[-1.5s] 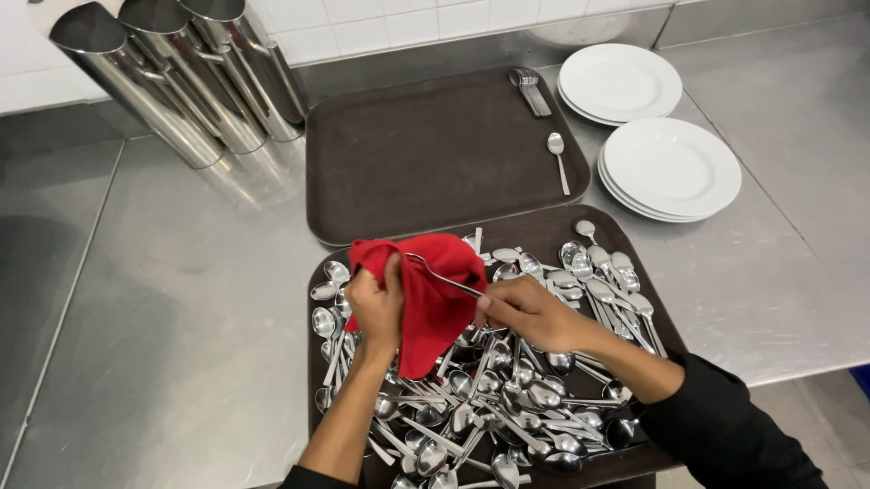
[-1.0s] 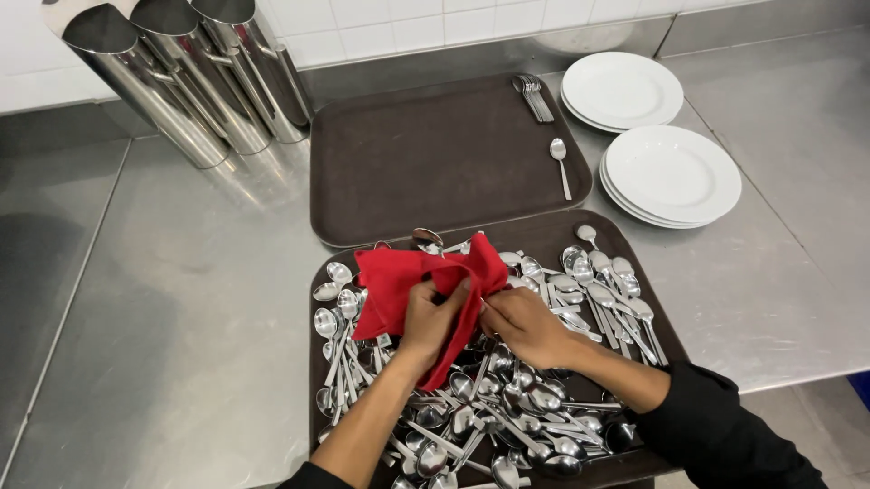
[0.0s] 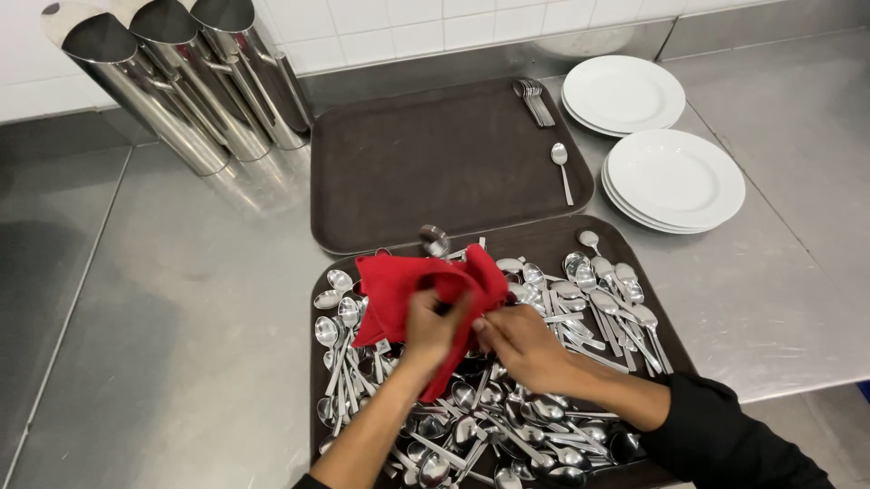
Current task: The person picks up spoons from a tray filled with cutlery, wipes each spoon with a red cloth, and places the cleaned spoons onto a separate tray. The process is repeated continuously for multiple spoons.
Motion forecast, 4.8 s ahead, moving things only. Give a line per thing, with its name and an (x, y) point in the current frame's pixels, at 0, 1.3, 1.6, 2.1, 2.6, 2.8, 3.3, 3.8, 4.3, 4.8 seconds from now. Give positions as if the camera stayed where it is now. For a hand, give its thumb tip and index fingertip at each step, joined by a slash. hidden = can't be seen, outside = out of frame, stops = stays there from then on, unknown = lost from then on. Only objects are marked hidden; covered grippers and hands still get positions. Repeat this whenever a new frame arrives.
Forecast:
silver spoon: (455, 281) (460, 309) (459, 310) (462, 288) (495, 275) (524, 251) (510, 275) (508, 273) (500, 285) (520, 253)
left hand: (481, 293)/(477, 303) (449, 281)/(447, 295) (446, 281)/(451, 292) (463, 289)/(464, 297) (498, 308)/(501, 329) (507, 306)/(504, 331) (499, 306)/(499, 331) (489, 300)/(495, 323) (491, 301)/(483, 330) (505, 304)/(491, 338)
right hand: (480, 327)/(490, 356) (466, 343)/(484, 369) (462, 349)/(482, 378) (475, 342)/(482, 367) (487, 285)/(487, 303) (518, 251)/(507, 266) (496, 274)/(503, 305) (501, 276)/(492, 279) (492, 289)/(489, 310) (507, 253)/(503, 276)

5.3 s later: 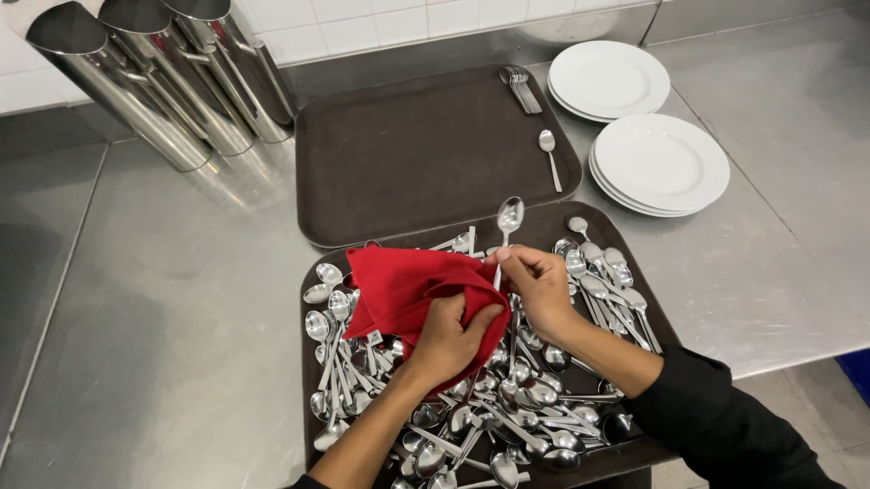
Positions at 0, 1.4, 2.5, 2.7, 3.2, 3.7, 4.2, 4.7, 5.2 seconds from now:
red cloth: (419, 296) (426, 295) (425, 292) (424, 292) (422, 292) (422, 293) (421, 292) (421, 287) (404, 284)
silver spoon: (504, 244) (564, 147) (524, 127) (515, 107) (510, 87) (509, 88) hidden hidden hidden
silver spoon: (551, 158) (551, 158) (508, 122) (499, 99) (496, 74) (496, 74) hidden hidden hidden
left hand: (505, 302)/(483, 329) (513, 331)/(485, 338) (513, 323)/(484, 338) (512, 325)/(483, 342) (509, 331)/(488, 337) (508, 332)/(489, 339) (508, 329)/(489, 334) (509, 316)/(485, 334) (465, 272)/(449, 297)
right hand: (492, 247)/(480, 257) (562, 145)/(567, 146) (523, 130)/(523, 129) (519, 112)/(515, 110) (512, 93)/(508, 90) (508, 93)/(513, 87) (505, 96)/(515, 98) (505, 154)/(507, 159) (553, 290)/(552, 282)

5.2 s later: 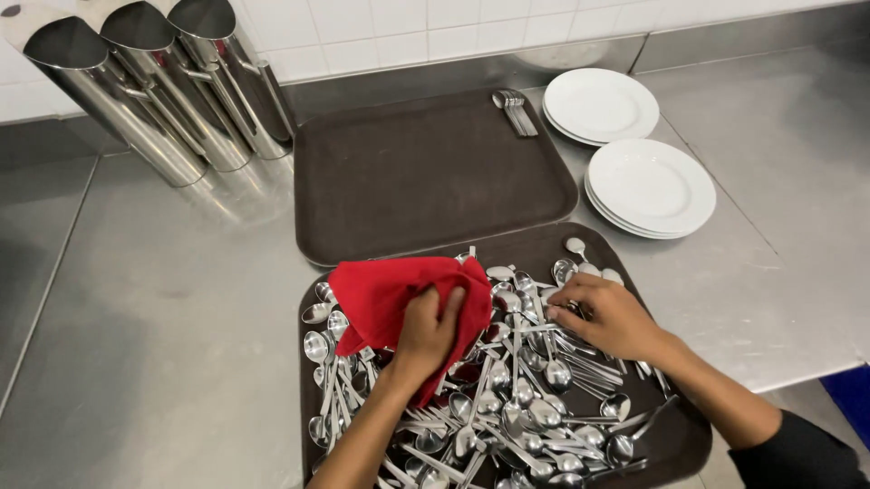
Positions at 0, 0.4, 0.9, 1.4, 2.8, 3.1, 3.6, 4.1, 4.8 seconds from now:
silver spoon: hidden (536, 326) (529, 283) (456, 312) (475, 312) (475, 299) (474, 294) (470, 304) (463, 310)
left hand: (466, 294)/(450, 318) (444, 278)/(444, 309) (399, 275)/(426, 299) (459, 284)/(425, 306) (473, 305)/(451, 318) (449, 298)/(430, 325) (441, 283)/(425, 309) (450, 291)/(448, 301) (445, 283)/(431, 293)
right hand: (553, 313)/(551, 304) (544, 335)/(539, 322) (554, 291)/(549, 288) (473, 325)/(469, 327) (488, 320)/(488, 327) (495, 310)/(486, 306) (497, 309)/(487, 303) (490, 319)/(482, 320) (485, 324)/(479, 323)

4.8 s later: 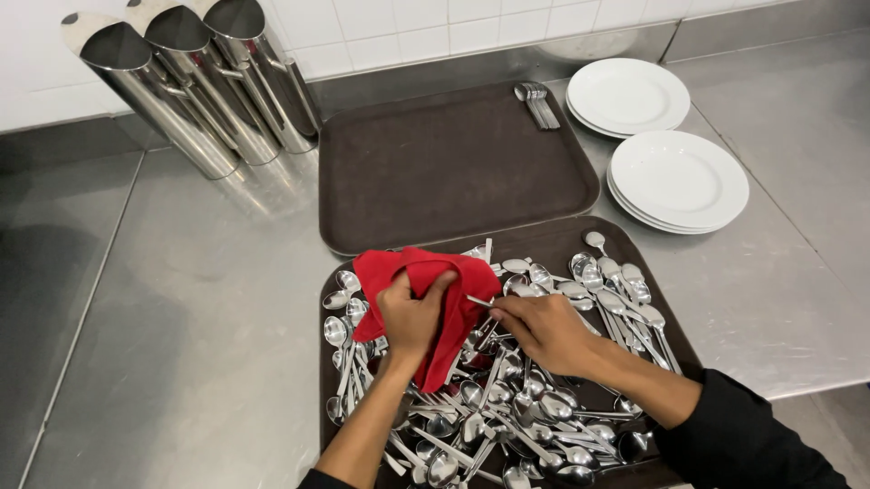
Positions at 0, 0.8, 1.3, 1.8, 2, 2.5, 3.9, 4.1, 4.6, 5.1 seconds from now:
left hand: (457, 274)/(443, 283) (473, 283)/(456, 301) (474, 286)/(459, 288) (476, 284)/(460, 285) (443, 271)/(440, 293) (443, 268)/(430, 297) (445, 275)/(436, 283) (428, 270)/(420, 286) (422, 264)/(418, 291) (424, 259)/(416, 285)
right hand: (496, 314)/(490, 314) (498, 313)/(491, 314) (500, 310)/(490, 309) (499, 314)/(488, 313) (498, 313)/(489, 310) (490, 324)/(477, 335) (500, 305)/(505, 317) (487, 332)/(494, 339) (491, 323)/(502, 337) (493, 322)/(507, 338)

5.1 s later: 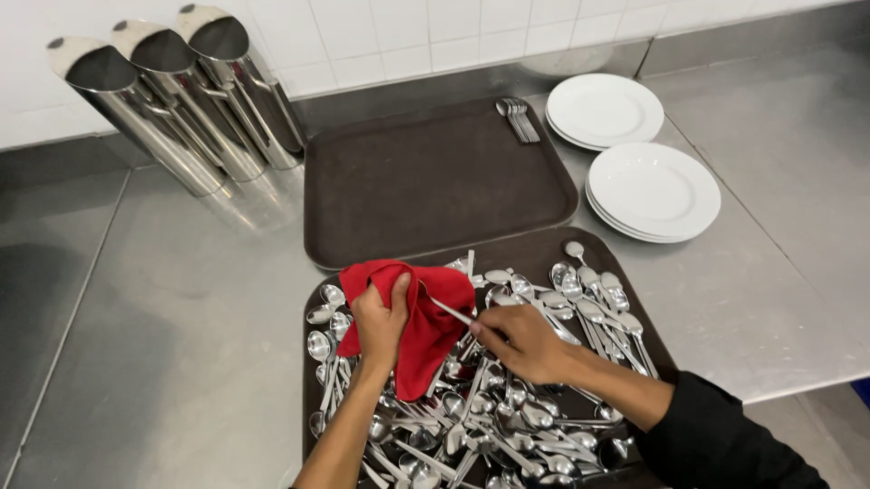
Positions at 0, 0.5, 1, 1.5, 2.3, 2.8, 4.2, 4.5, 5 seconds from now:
silver spoon: (447, 308) (444, 307) (454, 319) (452, 303) (462, 295) (452, 302) (472, 294) (466, 281) (490, 294)
left hand: (407, 273)/(400, 298) (402, 282)/(392, 307) (428, 288)/(430, 302) (456, 305)/(459, 308) (479, 320)/(478, 315) (460, 307)/(459, 303) (482, 325)/(475, 312) (478, 308)/(467, 336) (491, 315)/(472, 347)
right hand: (475, 334)/(489, 350) (473, 328)/(483, 343) (466, 342)/(477, 363) (467, 350)/(475, 360) (480, 343)/(493, 361) (465, 352)/(475, 364) (476, 348)/(489, 360) (486, 301)/(486, 305) (479, 307)/(477, 318)

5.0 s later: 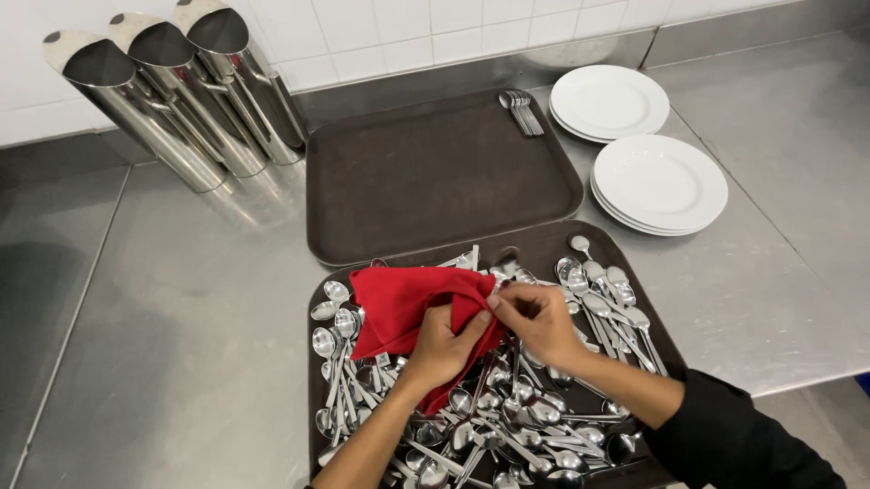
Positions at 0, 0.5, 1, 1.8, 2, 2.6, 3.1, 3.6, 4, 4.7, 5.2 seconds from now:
red cloth: (415, 312) (418, 313) (420, 313) (420, 313) (422, 312) (427, 313) (427, 307) (425, 306) (439, 313) (405, 285) (412, 289)
silver spoon: (495, 289) (503, 283) (511, 271) (546, 243) (550, 241) (532, 136) (513, 114) hidden hidden hidden hidden
left hand: (497, 310)/(477, 343) (499, 310)/(477, 346) (497, 310)/(480, 344) (501, 315)/(481, 347) (475, 298)/(466, 332) (493, 321)/(482, 341) (496, 327)/(480, 341) (494, 323)/(474, 341) (439, 283)/(437, 308) (403, 281)/(408, 287) (398, 272)/(403, 274)
right hand: (483, 303)/(482, 313) (496, 291)/(494, 304) (506, 274)/(504, 284) (546, 241)/(540, 250) (549, 235)/(543, 245) (532, 138)/(538, 142) (508, 117)/(519, 120) (509, 110)/(528, 124) (519, 192)/(529, 201) (538, 308)/(541, 283) (561, 325)/(559, 327)

